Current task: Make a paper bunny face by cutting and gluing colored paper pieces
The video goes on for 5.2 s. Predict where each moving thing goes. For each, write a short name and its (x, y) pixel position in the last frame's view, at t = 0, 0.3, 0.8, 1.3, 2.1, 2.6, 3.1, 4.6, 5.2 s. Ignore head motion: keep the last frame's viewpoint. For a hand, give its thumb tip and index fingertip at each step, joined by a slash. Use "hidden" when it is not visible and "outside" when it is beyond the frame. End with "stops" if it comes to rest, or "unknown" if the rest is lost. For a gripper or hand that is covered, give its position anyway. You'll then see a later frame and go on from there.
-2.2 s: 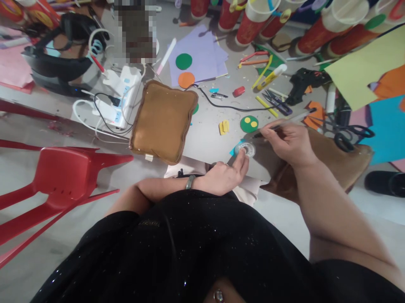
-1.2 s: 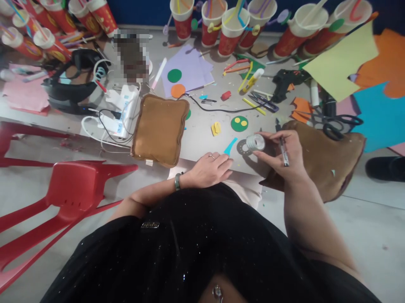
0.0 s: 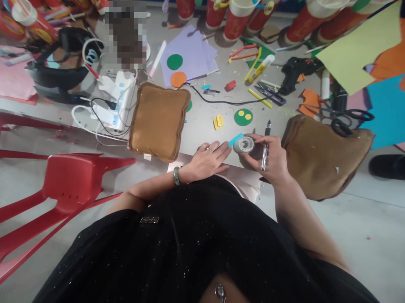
clear ballpoint pen with black grip: (266, 147) (265, 147) (265, 148) (267, 149) (264, 162) (261, 164) (261, 165) (259, 164) (257, 169)
small clear tape roll: (246, 144) (245, 145) (245, 146) (245, 145) (242, 154) (241, 155) (240, 156) (238, 155) (236, 158)
right hand: (240, 153)/(253, 143) (239, 153)/(253, 142) (238, 153)/(253, 143) (238, 156)/(255, 145) (232, 162)/(248, 160) (230, 162)/(248, 159) (228, 161)/(247, 159) (226, 160)/(246, 155) (226, 161)/(242, 162)

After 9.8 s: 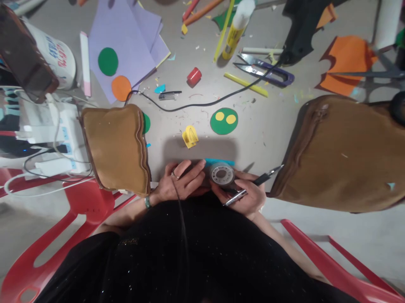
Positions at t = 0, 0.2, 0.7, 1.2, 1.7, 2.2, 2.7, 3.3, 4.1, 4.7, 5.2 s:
clear ballpoint pen with black grip: (252, 186) (253, 187) (251, 183) (248, 184) (248, 182) (245, 178) (230, 143) (225, 145) (226, 140) (231, 138) (230, 140)
left hand: (205, 182)/(202, 173) (206, 181)/(202, 173) (208, 188)/(205, 171) (215, 201)/(224, 175) (211, 191)/(226, 171) (211, 189)/(225, 172) (207, 187)/(225, 172) (210, 188)/(225, 172) stops
right hand: (214, 177)/(228, 183) (214, 179)/(228, 182) (211, 180)/(219, 178) (214, 178)/(232, 175) (213, 179)/(231, 174) (233, 178)/(222, 168) (209, 155)/(215, 159) (205, 156)/(213, 160) (208, 152)/(213, 159) stops

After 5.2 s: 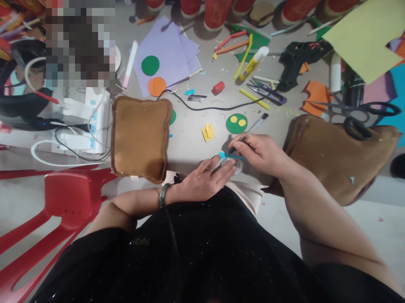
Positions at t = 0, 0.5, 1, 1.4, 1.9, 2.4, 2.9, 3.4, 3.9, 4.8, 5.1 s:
clear ballpoint pen with black grip: (247, 135) (262, 135) (275, 146) (277, 148) (285, 171) (249, 170) (320, 177) (302, 151) (297, 157) (252, 186) (255, 185)
small clear tape roll: (234, 165) (233, 166) (233, 166) (233, 166) (229, 165) (227, 169) (283, 165) (275, 148) (270, 150) (231, 174) (230, 173)
left hand: (221, 180)/(235, 167) (218, 181)/(235, 168) (219, 180)/(235, 166) (220, 181)/(234, 166) (221, 184)/(233, 166) (208, 174)/(218, 162) (216, 154)/(219, 148) (216, 154)/(215, 151) (215, 169)/(215, 160) (225, 186)/(223, 169) (219, 182)/(221, 173)
right hand: (230, 143)/(230, 152) (241, 142)/(238, 152) (252, 148)/(251, 163) (254, 149)/(253, 165) (266, 161)/(257, 155) (217, 177)/(236, 166) (262, 171)/(304, 172) (266, 157)/(287, 147) (260, 160)/(286, 150) (221, 184)/(236, 183) (222, 182)/(238, 185)

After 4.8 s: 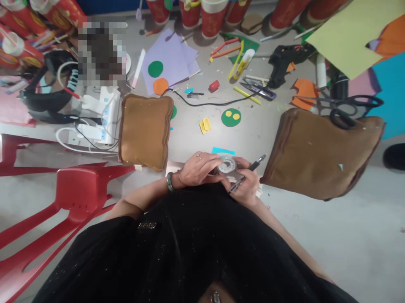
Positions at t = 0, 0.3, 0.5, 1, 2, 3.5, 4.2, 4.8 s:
clear ballpoint pen with black grip: (247, 175) (250, 173) (249, 173) (249, 172) (249, 169) (276, 167) (263, 138) (267, 141)
left hand: (222, 176)/(220, 162) (217, 174)/(219, 166) (217, 172)/(220, 166) (216, 176)/(222, 170) (221, 170)/(221, 165) (225, 171)/(224, 164) stops
right hand: (218, 174)/(231, 172) (219, 173)/(234, 175) (219, 173)/(236, 175) (219, 171)/(230, 175) (221, 169)/(232, 176) (256, 163)/(255, 147) (239, 142)/(235, 149) (240, 145)/(236, 150)

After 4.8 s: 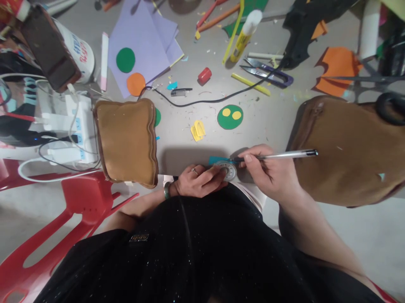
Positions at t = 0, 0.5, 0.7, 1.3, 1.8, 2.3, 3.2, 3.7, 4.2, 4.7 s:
clear ballpoint pen with black grip: (275, 156) (281, 160) (280, 161) (299, 164) (263, 137) (273, 92) (266, 117) stops
small clear tape roll: (227, 172) (227, 171) (226, 171) (224, 169) (173, 160) (161, 89) (152, 97) stops
narrow blue paper strip: (221, 160) (221, 160) (221, 160) (221, 160) (221, 160) (221, 160) (221, 160) (221, 160) (220, 162) (236, 140)
black-handled scissors: (381, 82) (381, 82) (381, 82) (381, 82) (381, 82) (381, 82) hidden hidden hidden outside
left hand: (225, 181)/(224, 173) (224, 181)/(223, 172) (223, 180)/(224, 172) (219, 178)/(222, 169) (186, 167)/(183, 159) (174, 96)/(174, 82) (205, 159)/(210, 154) (206, 159)/(209, 158) (206, 160)/(210, 160) (226, 148)/(226, 142)
right hand: (241, 155)/(236, 159) (245, 157)/(238, 161) (245, 158)/(239, 162) (265, 151)/(257, 160) (259, 125)/(245, 120) (269, 107)/(258, 89) unknown

